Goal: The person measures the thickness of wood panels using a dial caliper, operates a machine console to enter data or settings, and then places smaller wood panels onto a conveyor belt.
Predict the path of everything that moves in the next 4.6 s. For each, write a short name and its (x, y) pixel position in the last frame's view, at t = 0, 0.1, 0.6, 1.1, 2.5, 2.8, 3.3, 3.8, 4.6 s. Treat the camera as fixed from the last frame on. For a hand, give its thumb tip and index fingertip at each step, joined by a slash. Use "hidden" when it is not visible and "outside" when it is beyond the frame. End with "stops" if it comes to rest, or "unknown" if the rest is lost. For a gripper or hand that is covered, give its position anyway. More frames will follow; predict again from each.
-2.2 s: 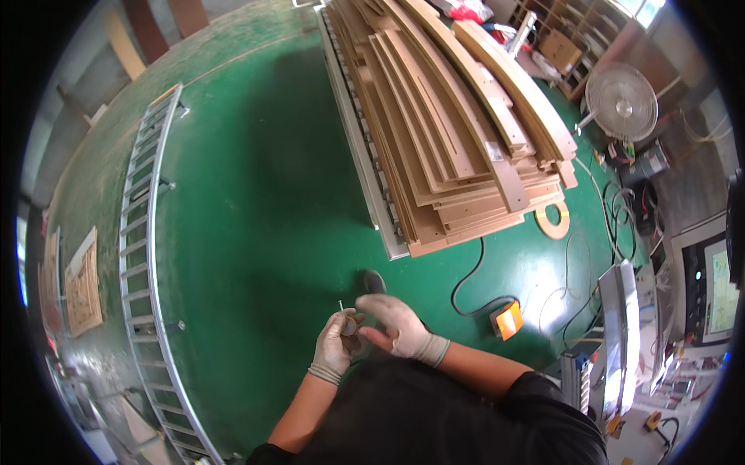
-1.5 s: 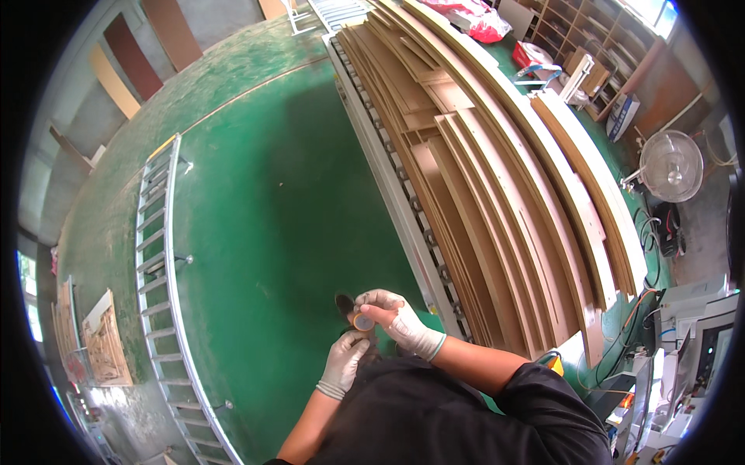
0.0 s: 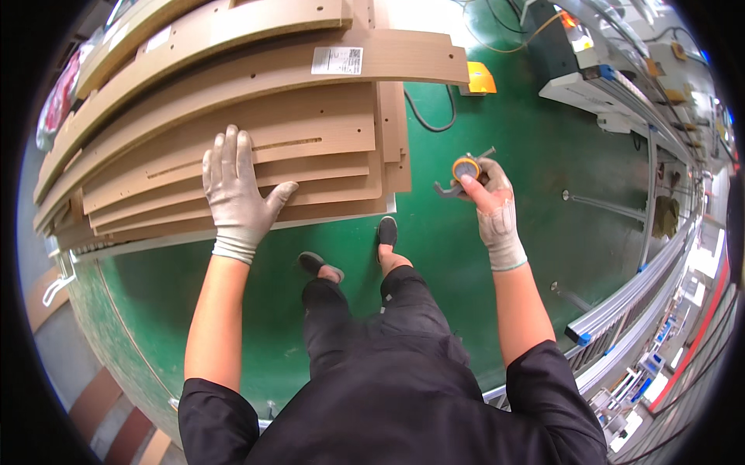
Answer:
dial thickness gauge with orange rim: (466, 171) (450, 155) (425, 127) (443, 185) (373, 216) (373, 214) (373, 217) (371, 220) (404, 188)
wide wood panel with long slot: (239, 142) (239, 142) (264, 127) (254, 81) (257, 70) (261, 67) (263, 61) (261, 65) (252, 68)
left hand: (289, 181)/(242, 132) (290, 181)/(247, 136) (260, 190)/(233, 170) (262, 192)/(243, 196) (256, 193)/(240, 197) (253, 192)/(240, 197) (250, 191)/(237, 193) stops
right hand: (466, 176)/(467, 164) (451, 160)/(449, 146) (432, 132)/(422, 123) (434, 204)/(495, 155) (376, 224)/(384, 206) (373, 226)/(386, 198) (374, 226)/(381, 209) (371, 228)/(378, 208) (401, 199)/(439, 166)

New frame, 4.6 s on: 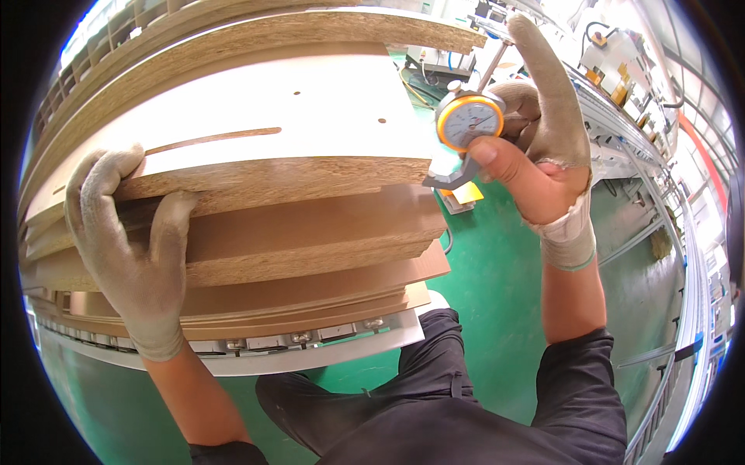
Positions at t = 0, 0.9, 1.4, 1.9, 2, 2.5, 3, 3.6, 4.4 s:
dial thickness gauge with orange rim: (470, 124) (448, 109) (441, 110) (487, 110) (526, 76) (489, 24) (480, 19) (517, 30) (492, 16)
wide wood panel with long slot: (227, 122) (239, 116) (228, 124) (230, 134) (229, 133) (202, 144) (207, 142) (199, 140) (183, 148)
left hand: (168, 192)/(140, 152) (150, 188)/(122, 152) (142, 197)/(116, 160) (162, 204)/(128, 166) (156, 209)/(124, 166) (132, 227)/(104, 181) (143, 220)/(115, 176) (139, 225)/(114, 178) (128, 226)/(99, 187)
right hand: (472, 150)/(509, 31) (451, 137)/(461, 28) (448, 131)/(455, 20) (489, 132)/(515, 32) (528, 86)/(551, 31) (498, 37)/outside (500, 22)/(474, 5) (528, 37)/outside (499, 22)/outside

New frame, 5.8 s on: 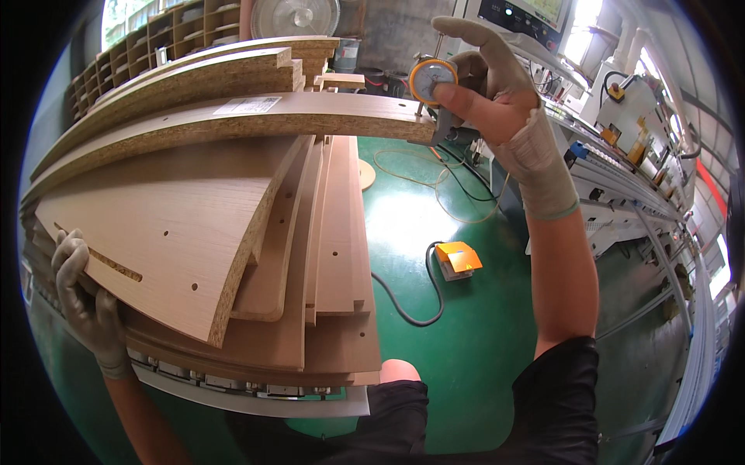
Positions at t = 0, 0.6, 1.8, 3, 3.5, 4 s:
dial thickness gauge with orange rim: (433, 84) (430, 78) (451, 91) (441, 84) stops
wide wood panel with long slot: (145, 227) (146, 235) (163, 228) (144, 245) (148, 245) (147, 228)
left hand: (99, 282)/(84, 246) (101, 287)/(84, 250) (114, 286)/(96, 249) (184, 345)/(131, 325) (202, 342)/(131, 320) (229, 334)/(174, 310)
right hand: (439, 96)/(440, 23) (439, 91)/(431, 32) (455, 98)/(456, 40) (447, 92)/(444, 26) (443, 93)/(441, 31) (445, 87)/(438, 31)

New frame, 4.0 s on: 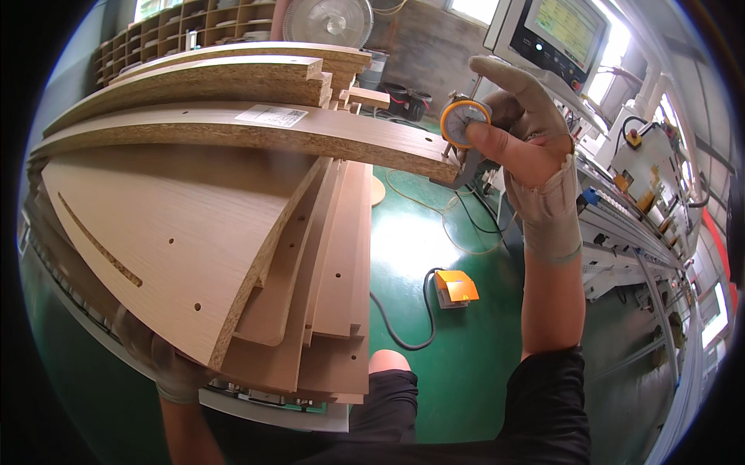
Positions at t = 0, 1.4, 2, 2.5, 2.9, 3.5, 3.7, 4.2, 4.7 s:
dial thickness gauge with orange rim: (466, 124) (237, 307) (244, 223) (246, 228) (240, 232) (240, 242) (229, 252) (228, 250) (234, 244)
left hand: (221, 339)/(169, 309) (244, 366)/(187, 316) (239, 355)/(191, 321) (249, 362)/(192, 314) (252, 366)/(193, 316) (235, 359)/(194, 318) (236, 358)/(192, 317) (253, 366)/(193, 319) (239, 355)/(191, 318)
right hand: (476, 131)/(476, 69) (252, 343)/(299, 86) (229, 243)/(252, 96) (244, 248)/(245, 104) (236, 251)/(239, 95) (248, 272)/(237, 102) (242, 281)/(217, 109) (236, 280)/(218, 108) (229, 267)/(241, 110)

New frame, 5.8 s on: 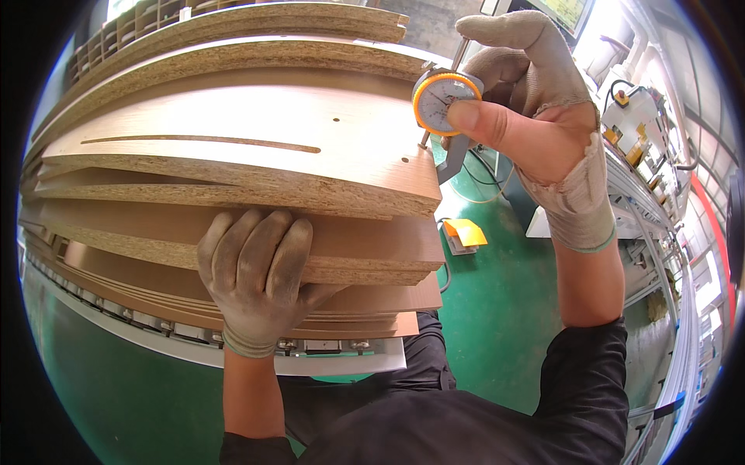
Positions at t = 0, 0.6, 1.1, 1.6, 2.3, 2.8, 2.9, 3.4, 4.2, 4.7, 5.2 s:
dial thickness gauge with orange rim: (447, 105) (563, 117) (524, 79) (515, 69) (513, 68) (512, 68) (518, 70) (488, 141) (503, 123) (498, 75) (493, 68)
wide wood panel with long slot: (250, 130) (229, 154) (167, 176) (161, 189) (160, 195) (160, 201) (158, 202) (172, 186) (180, 203) stops
long narrow wood board with notched end and label: (250, 52) (250, 52) (250, 52) (250, 52) (250, 52) (250, 52) (250, 52) (250, 52) (329, 53) (325, 59) (313, 55)
left hand: (352, 267)/(305, 231) (335, 278)/(282, 243) (317, 274)/(256, 222) (291, 269)/(230, 239) (268, 273)/(209, 248) (264, 272)/(214, 256) (255, 271)/(201, 255) (324, 318)/(255, 234) (350, 63)/(361, 40) (335, 45)/(333, 38) (319, 46)/(312, 39)
right hand: (453, 111)/(466, 31) (571, 131)/(580, 58) (532, 87)/(545, 39) (521, 77)/(523, 33) (517, 72)/(521, 35) (518, 67)/(521, 31) (526, 74)/(524, 33) (496, 146)/(493, 88) (511, 131)/(510, 68) (501, 80)/(513, 41) (495, 66)/(496, 29)

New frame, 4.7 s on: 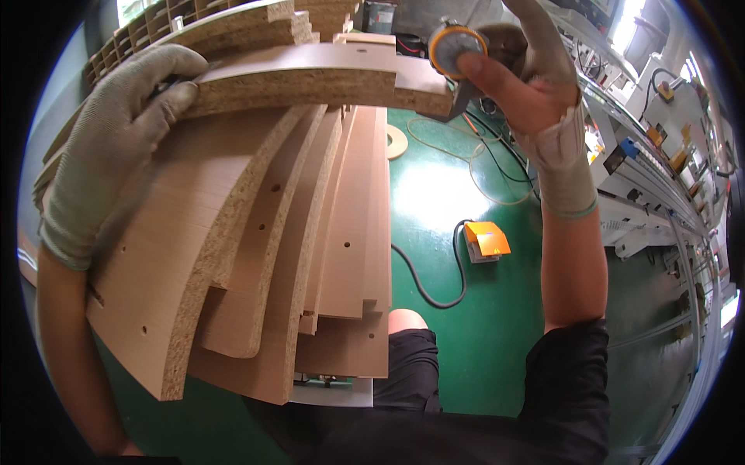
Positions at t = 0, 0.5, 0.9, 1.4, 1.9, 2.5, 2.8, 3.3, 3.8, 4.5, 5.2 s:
dial thickness gauge with orange rim: (458, 52) (443, 42) (441, 41) (443, 39) (442, 39) (483, 322) (546, 397) (658, 207) (697, 95) (689, 76) hidden
long narrow wood board with notched end and label: (221, 85) (218, 80) (218, 80) (225, 81) (226, 83) (84, 49) hidden (112, 25) stops
left hand: (184, 86)/(197, 70) (177, 90)/(186, 75) (177, 92)/(187, 75) (171, 93)/(187, 77) (177, 89)/(195, 73) (211, 143)/(212, 85) (228, 175)/(223, 95) (592, 232)/(569, 186) (482, 92)/(465, 96) (478, 88)/(461, 95) (504, 78)/(499, 90)
right hand: (460, 62)/outside (435, 38)/outside (445, 40)/outside (452, 35)/outside (458, 31)/outside (481, 312)/(477, 296) (550, 392)/(545, 346) (665, 201)/(654, 198) (702, 94)/(700, 97) (693, 80)/(693, 80) (617, 76)/(614, 65)

